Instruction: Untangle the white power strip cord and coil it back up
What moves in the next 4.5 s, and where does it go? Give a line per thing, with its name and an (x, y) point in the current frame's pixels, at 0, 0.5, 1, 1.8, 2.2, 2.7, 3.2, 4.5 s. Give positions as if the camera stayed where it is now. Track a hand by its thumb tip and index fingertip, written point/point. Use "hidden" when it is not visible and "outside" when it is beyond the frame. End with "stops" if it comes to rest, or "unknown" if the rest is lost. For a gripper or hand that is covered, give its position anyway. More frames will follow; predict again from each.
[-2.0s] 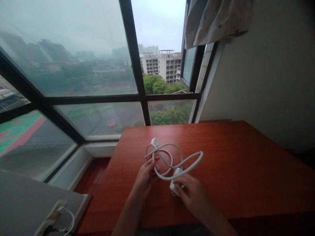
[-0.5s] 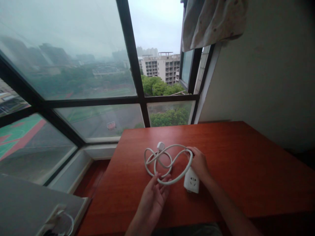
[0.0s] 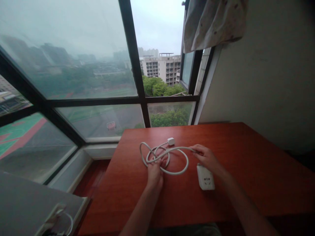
white power strip with cord: (176, 163) (178, 156) (170, 153) (163, 155) (165, 150) (170, 150) (173, 151) (170, 160)
right hand: (192, 153)/(187, 151) (185, 163)/(180, 158) (161, 169)/(158, 159) (169, 138)/(168, 142) (178, 121)/(176, 124) (192, 125)/(190, 125) (190, 131)/(188, 131) (199, 136)/(198, 131)

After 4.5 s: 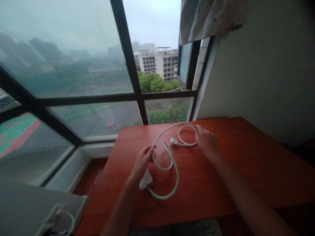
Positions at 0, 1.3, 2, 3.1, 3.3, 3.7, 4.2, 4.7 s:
white power strip with cord: (168, 157) (169, 157) (175, 154) (174, 148) (178, 145) (174, 151) (172, 153) (170, 152)
left hand: (155, 148)/(156, 148) (155, 144)/(155, 144) (153, 152)/(152, 152) (146, 156)/(146, 156) (156, 159)/(159, 154) (177, 173)/(183, 164) (172, 165)/(177, 159) (169, 158)/(171, 154)
right hand: (197, 132)/(196, 127) (203, 164)/(192, 156) (188, 151)/(187, 158) (188, 141)/(187, 146) (177, 145)/(177, 151) (172, 147)/(174, 152) (170, 158)/(170, 158) (200, 160)/(200, 155)

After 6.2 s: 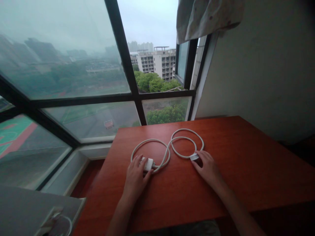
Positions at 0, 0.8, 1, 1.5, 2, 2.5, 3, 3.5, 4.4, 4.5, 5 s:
white power strip with cord: (166, 152) (165, 153) (165, 153) (165, 153) (169, 154) (171, 152) (170, 152) (165, 155) (164, 154) (166, 154) (188, 155)
left hand: (150, 170)/(148, 159) (160, 170)/(163, 164) (173, 176)/(177, 172) (185, 159)/(186, 159) (176, 152)/(178, 146) (170, 146)/(173, 145) (169, 146)/(172, 143) (172, 147)/(175, 145) (169, 144)/(171, 141) stops
right hand: (194, 160)/(193, 152) (197, 159)/(195, 159) (202, 156)/(203, 153) (199, 150)/(198, 151) (209, 142)/(205, 140) (212, 137)/(208, 137) (208, 137)/(205, 137) (196, 143)/(197, 148) (194, 155)/(190, 157) (201, 159)/(195, 159) (249, 156)/(243, 149)

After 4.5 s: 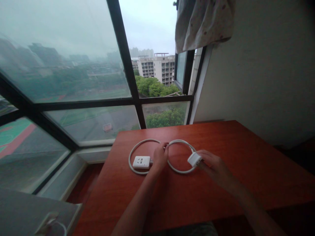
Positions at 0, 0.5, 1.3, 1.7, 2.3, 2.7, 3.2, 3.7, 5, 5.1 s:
white power strip with cord: (165, 157) (187, 158) (165, 160) (163, 161) (168, 164) (169, 166) (160, 166) (148, 165) (140, 137) (139, 136)
left hand: (167, 147)/(169, 144) (167, 148)/(168, 145) (190, 170)/(192, 176) (184, 174)/(181, 183) (198, 192)/(198, 187) (198, 191)/(195, 201) (154, 157)/(155, 167) (136, 156)/(138, 166) (105, 133)/(112, 147) (102, 129)/(110, 144)
right hand: (198, 162)/(193, 162) (243, 158)/(237, 152) (203, 174)/(198, 172) (199, 165)/(200, 166) (204, 164)/(197, 161) (207, 161)/(204, 160) (191, 148)/(186, 147) (168, 144)/(164, 150) (128, 169)/(128, 162) (124, 170)/(122, 171)

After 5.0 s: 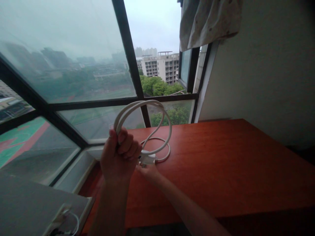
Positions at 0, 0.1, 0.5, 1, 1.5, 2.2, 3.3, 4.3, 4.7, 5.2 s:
white power strip with cord: (146, 134) (145, 133) (145, 144) (169, 159) (172, 162) (164, 161) (164, 162) (170, 156) (166, 159) (170, 143)
left hand: (115, 129)/(122, 143) (111, 126)/(120, 140) (109, 132)/(116, 141) (147, 149)/(147, 158) (158, 152)/(161, 161) (141, 157)/(138, 161) (136, 156)/(137, 162) (142, 154)/(143, 162) (148, 152)/(147, 159) (149, 150)/(148, 156)
right hand: (134, 165)/(134, 159) (131, 166)/(129, 166) (175, 153)/(173, 159) (191, 160)/(188, 161) (167, 149)/(166, 150) (170, 169)/(166, 169) (192, 172)/(190, 167) (207, 156)/(201, 144) (192, 168)/(199, 175) (199, 131)/(189, 139)

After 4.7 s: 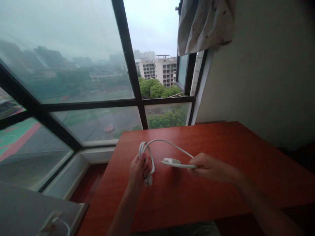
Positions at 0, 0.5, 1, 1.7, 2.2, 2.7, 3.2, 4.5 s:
white power strip with cord: (164, 161) (168, 145) (173, 149) (174, 157) (163, 159) (156, 166) (153, 166) (160, 162)
left hand: (146, 154)/(145, 161) (147, 152)/(146, 158) (149, 151)/(148, 157) (150, 153)/(152, 158) (153, 154)/(155, 158) (143, 158)/(143, 164) (144, 158)/(142, 156) (152, 167)/(149, 169)
right hand: (190, 169)/(196, 177) (196, 133)/(187, 141) (203, 132)/(192, 134) (187, 140)/(182, 144) (152, 164)/(152, 166) (172, 154)/(169, 145) (163, 163)/(166, 157) (171, 156)/(177, 148)

